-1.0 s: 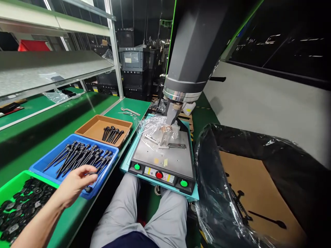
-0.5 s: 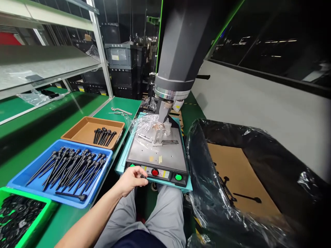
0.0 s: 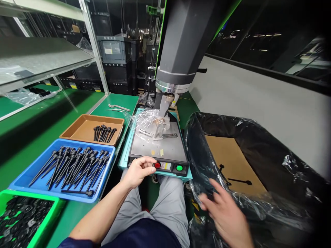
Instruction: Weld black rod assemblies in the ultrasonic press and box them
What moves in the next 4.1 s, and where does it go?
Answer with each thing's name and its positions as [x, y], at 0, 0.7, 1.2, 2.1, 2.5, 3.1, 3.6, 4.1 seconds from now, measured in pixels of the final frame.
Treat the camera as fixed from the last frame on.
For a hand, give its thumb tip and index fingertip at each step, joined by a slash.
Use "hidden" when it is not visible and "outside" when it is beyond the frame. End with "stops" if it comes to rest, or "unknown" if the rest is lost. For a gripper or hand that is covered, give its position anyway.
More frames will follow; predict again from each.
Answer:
black rod with round head: hidden [156, 178] [158, 173] [167, 142] [163, 129] [161, 129] stops
small black cap: [154, 165] [153, 175] hidden hidden hidden hidden hidden hidden
left hand: [156, 169]/[156, 163] [155, 180]/[155, 171] [158, 174]/[160, 166] [148, 140]/[151, 139] [149, 140]/[152, 137] [150, 139]/[152, 136] [150, 139]/[151, 137] [147, 141]/[148, 139]
right hand: [190, 191]/[194, 181] [155, 181]/[151, 175] [156, 174]/[154, 167] [168, 134]/[168, 131] [163, 125]/[164, 121] [161, 120]/[161, 119] [166, 127]/[166, 126] [173, 122]/[169, 123]

